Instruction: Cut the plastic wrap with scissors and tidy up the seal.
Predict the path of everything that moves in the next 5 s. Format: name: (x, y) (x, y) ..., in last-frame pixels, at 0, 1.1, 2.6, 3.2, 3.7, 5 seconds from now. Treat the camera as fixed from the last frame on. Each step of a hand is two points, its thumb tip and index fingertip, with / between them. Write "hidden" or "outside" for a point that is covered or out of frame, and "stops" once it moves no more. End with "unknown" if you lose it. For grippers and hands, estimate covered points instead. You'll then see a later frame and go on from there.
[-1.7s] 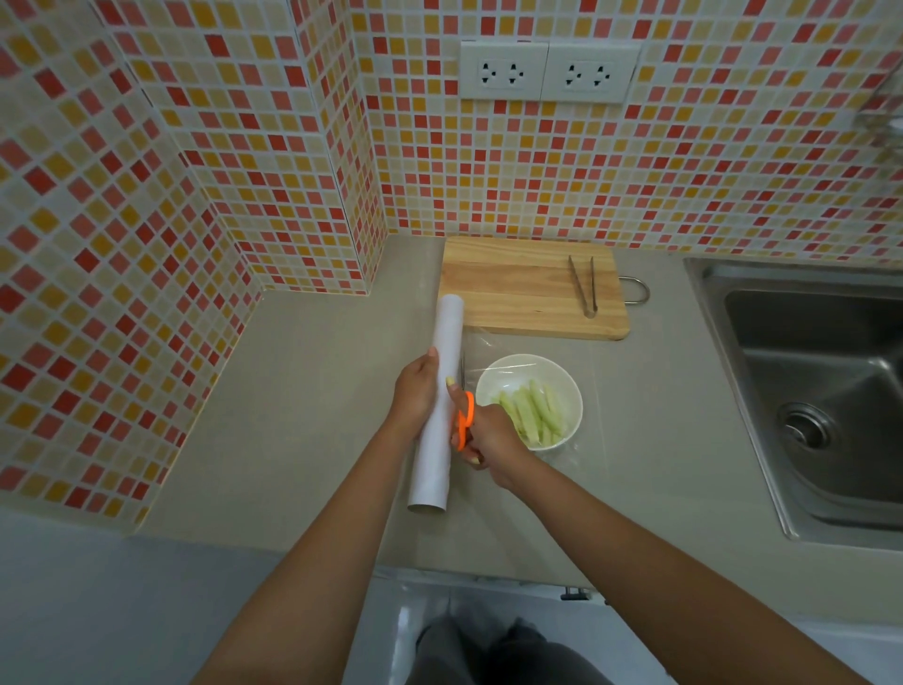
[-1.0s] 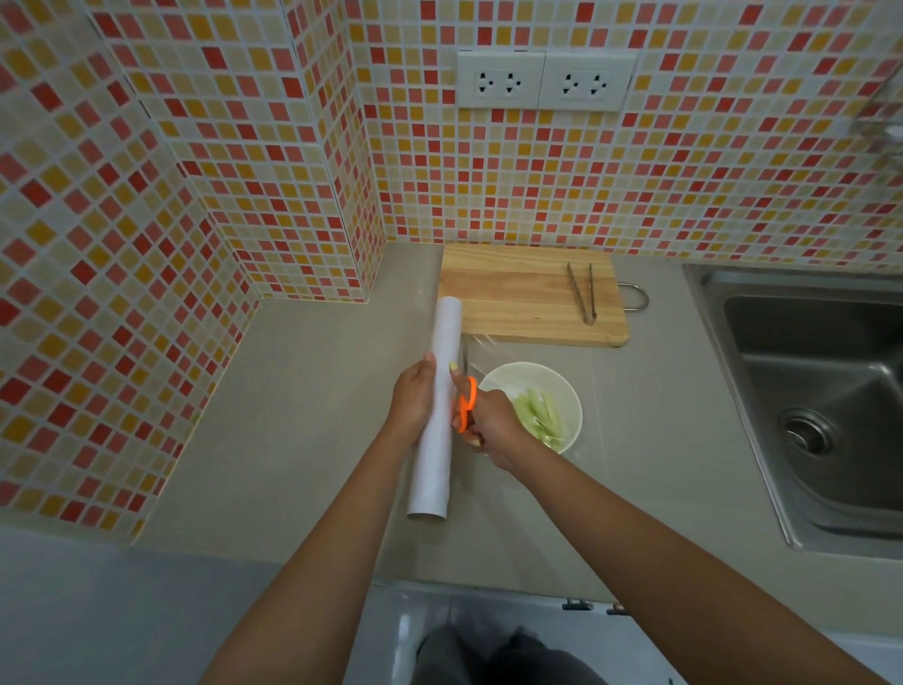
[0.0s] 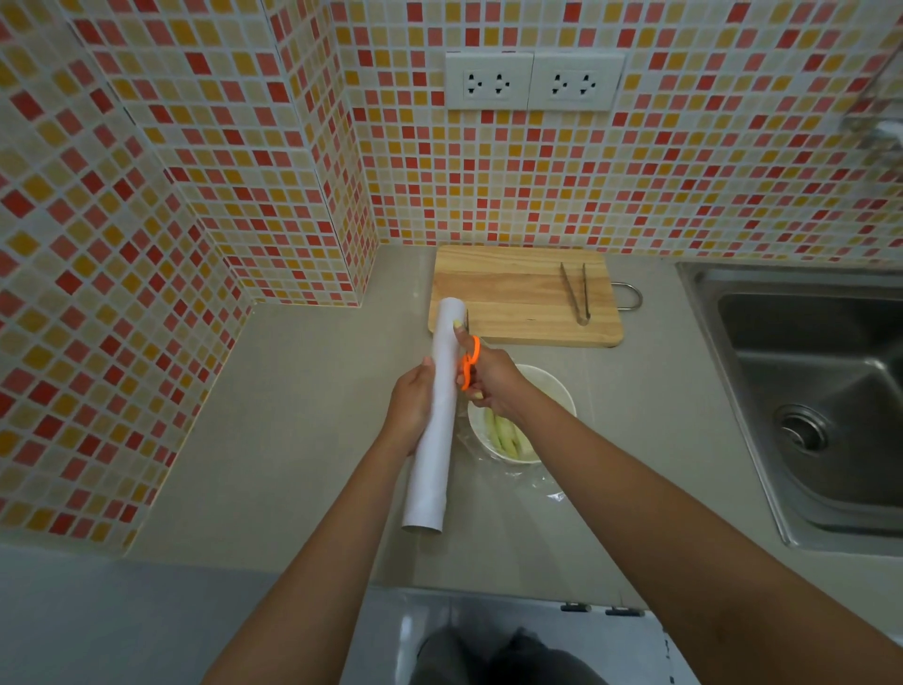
white roll of plastic wrap: (440, 405) (431, 421) (392, 443) stops
orange-handled scissors: (468, 350) (489, 305) (619, 445) stops
left hand: (428, 359)/(450, 383) (422, 372)/(437, 393) (410, 411)/(376, 392) (462, 371)/(452, 375) (475, 373)/(479, 393) (470, 364)/(493, 392)
right hand: (452, 325)/(463, 366) (475, 285)/(478, 328) (621, 453)/(636, 462) (595, 393)/(589, 382) (578, 378)/(560, 390) (580, 388)/(555, 404)

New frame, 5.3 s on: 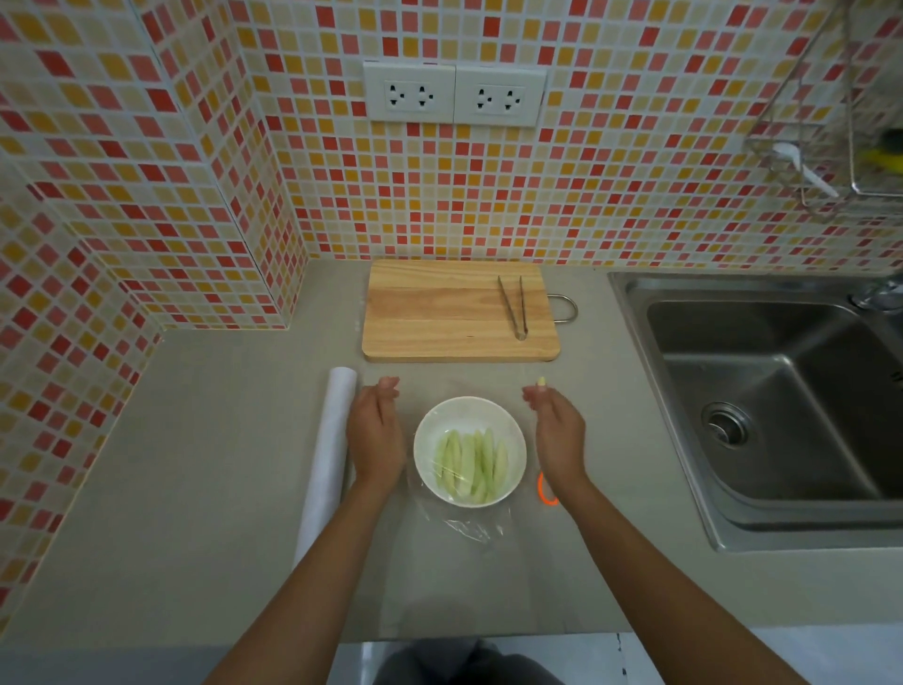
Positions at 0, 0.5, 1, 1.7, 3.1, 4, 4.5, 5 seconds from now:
left hand: (380, 382)/(399, 382) (416, 389)/(436, 382) (426, 399)/(430, 430) (421, 407)/(421, 428) (398, 408)/(407, 394) (408, 400)/(424, 426) (410, 395)/(421, 437) (403, 391)/(401, 449)
right hand: (538, 391)/(519, 399) (498, 387)/(480, 387) (510, 402)/(494, 397) (514, 416)/(495, 423) (516, 408)/(497, 404) stops

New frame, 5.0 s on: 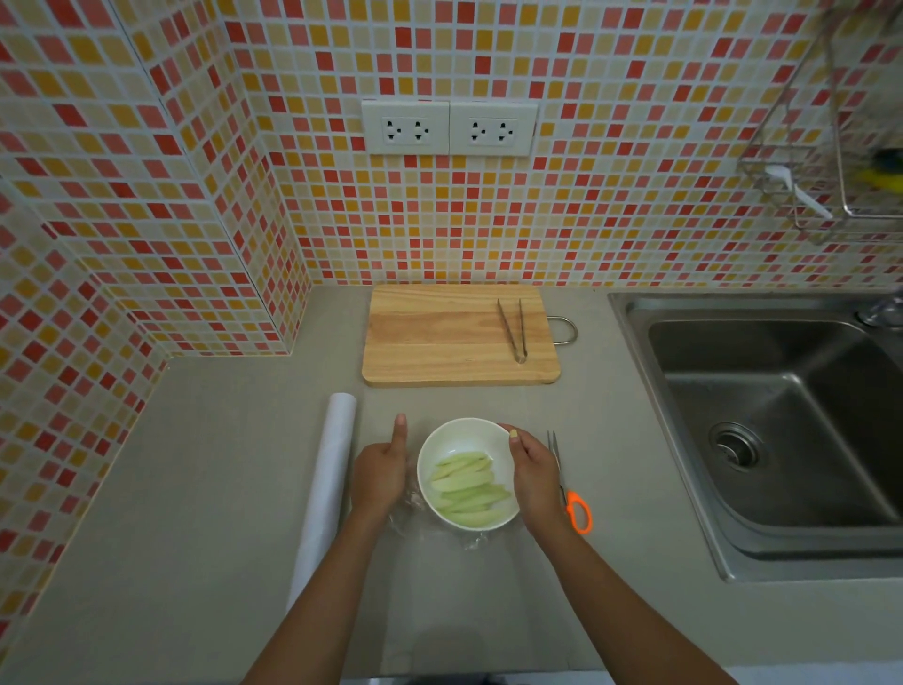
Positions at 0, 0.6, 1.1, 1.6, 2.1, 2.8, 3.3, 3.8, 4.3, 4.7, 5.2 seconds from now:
left hand: (402, 416)/(399, 476) (418, 441)/(397, 473) (408, 450)/(414, 470) (394, 431)/(413, 419) (403, 426)/(436, 426) (430, 439)/(431, 477) (427, 439)/(426, 479) (415, 455)/(405, 470) (394, 440)/(415, 434) (416, 419)/(434, 412) (386, 408)/(411, 403)
right hand: (513, 435)/(493, 426) (510, 437)/(490, 428) (512, 442)/(493, 431) (512, 444)/(493, 432) (513, 443)/(496, 432) (511, 441)/(490, 434) (511, 440)/(491, 433) (508, 442)/(488, 434) (508, 441)/(489, 437) (495, 432)/(472, 431) (526, 415)/(497, 423)

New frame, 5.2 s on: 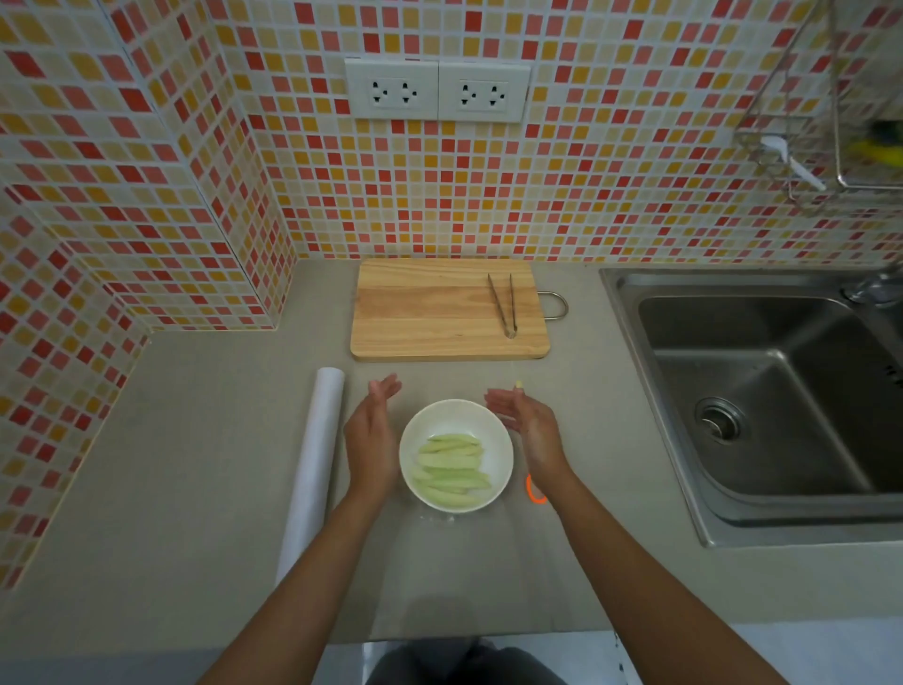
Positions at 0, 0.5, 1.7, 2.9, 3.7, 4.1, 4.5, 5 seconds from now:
white bowl of cucumber sticks: (456, 455) (455, 453) (459, 457) (453, 429) (453, 417) (452, 419) (459, 410) (456, 406)
clear sheet of plastic wrap: (456, 458) (455, 456) (459, 459) (453, 431) (453, 420) (452, 422) (459, 413) (456, 408)
left hand: (374, 381)/(400, 376) (391, 397)/(433, 402) (403, 408)/(432, 408) (408, 372)/(431, 402) (401, 377)/(429, 394) (411, 362)/(440, 391) (406, 376)/(443, 392) (395, 359)/(437, 377)
right hand: (515, 388)/(486, 397) (491, 403)/(464, 408) (487, 412)/(466, 407) (491, 396)/(476, 400) (491, 384)/(476, 392) (486, 378)/(460, 392) (498, 378)/(472, 385) (489, 378)/(474, 386)

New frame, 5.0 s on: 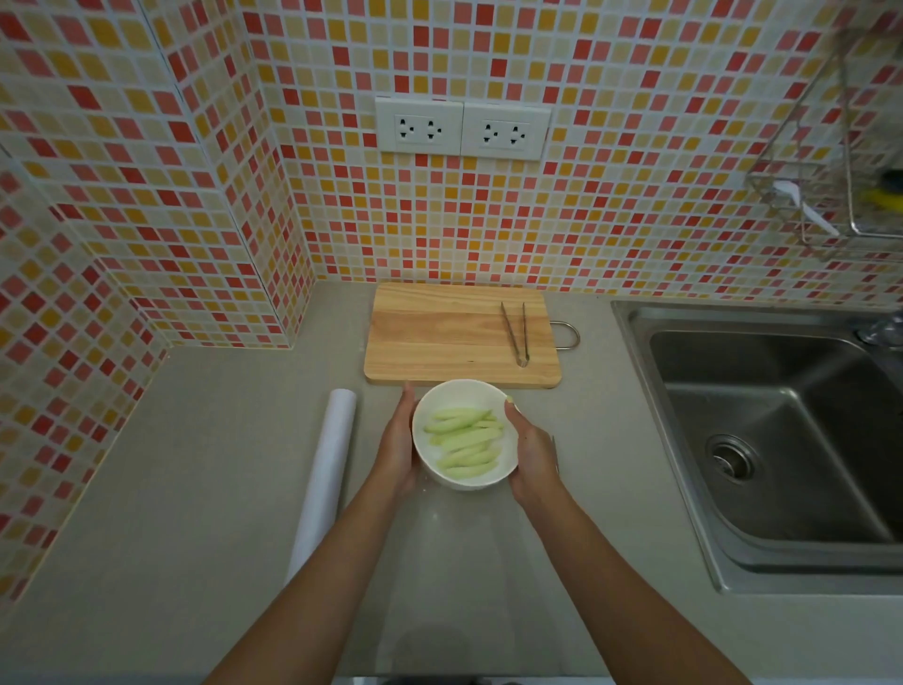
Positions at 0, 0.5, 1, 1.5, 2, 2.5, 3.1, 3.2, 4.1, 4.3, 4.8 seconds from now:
left hand: (409, 384)/(450, 403) (412, 389)/(441, 404) (420, 392)/(445, 406) (428, 391)/(450, 407) (422, 392)/(441, 401) (433, 392)/(452, 400) (414, 384)/(436, 391) (413, 388)/(437, 393) (409, 395)/(439, 400) (405, 401)/(435, 407) (406, 409)/(427, 400)
right hand: (502, 407)/(486, 414) (524, 402)/(491, 408) (513, 414)/(497, 417) (516, 403)/(481, 408) (527, 407)/(490, 414) (515, 394)/(481, 407) (543, 404)/(502, 393) (536, 406)/(497, 398) (503, 407)/(488, 401) (505, 406)/(491, 397) (510, 403)/(487, 399)

